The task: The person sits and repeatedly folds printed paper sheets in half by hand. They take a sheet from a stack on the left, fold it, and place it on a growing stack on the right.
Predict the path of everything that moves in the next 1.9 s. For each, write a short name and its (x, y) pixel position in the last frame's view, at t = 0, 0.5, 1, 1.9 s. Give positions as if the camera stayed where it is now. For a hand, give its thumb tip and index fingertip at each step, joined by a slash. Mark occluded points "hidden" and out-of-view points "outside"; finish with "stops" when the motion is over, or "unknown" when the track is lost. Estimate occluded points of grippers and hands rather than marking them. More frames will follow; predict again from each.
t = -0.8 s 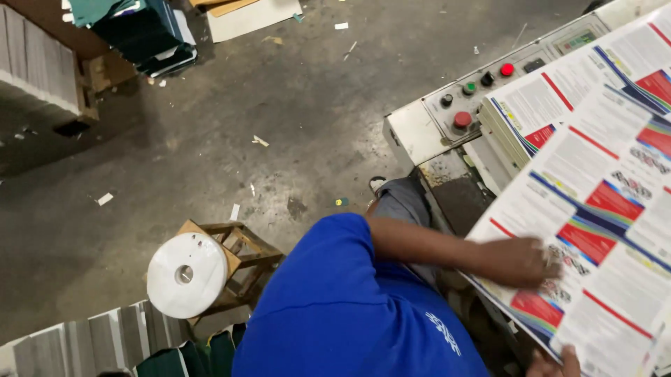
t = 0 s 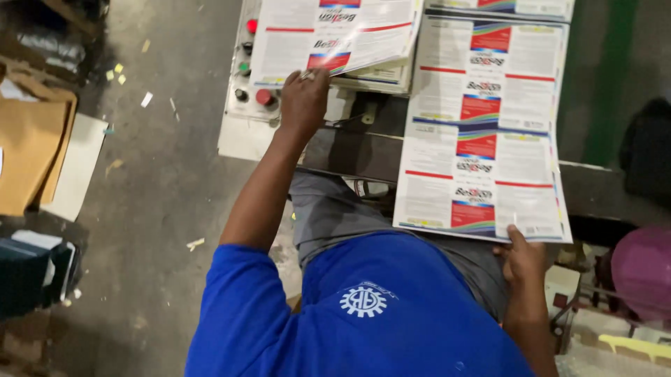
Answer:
printed paper sheet: (482, 126) (504, 60) (524, 7) (524, 7)
printed paper sheet: (335, 29) (372, 9) (422, 78) (493, 128)
printed paper sheet: hidden (281, 2) (281, 2) (355, 19)
left hand: (324, 84)/(325, 77) (357, 125)/(364, 108) (433, 172)/(429, 151) (344, 81)/(345, 77)
right hand: (511, 228)/(518, 218) (514, 172)/(508, 171) (472, 177)/(469, 172) (510, 227)/(510, 221)

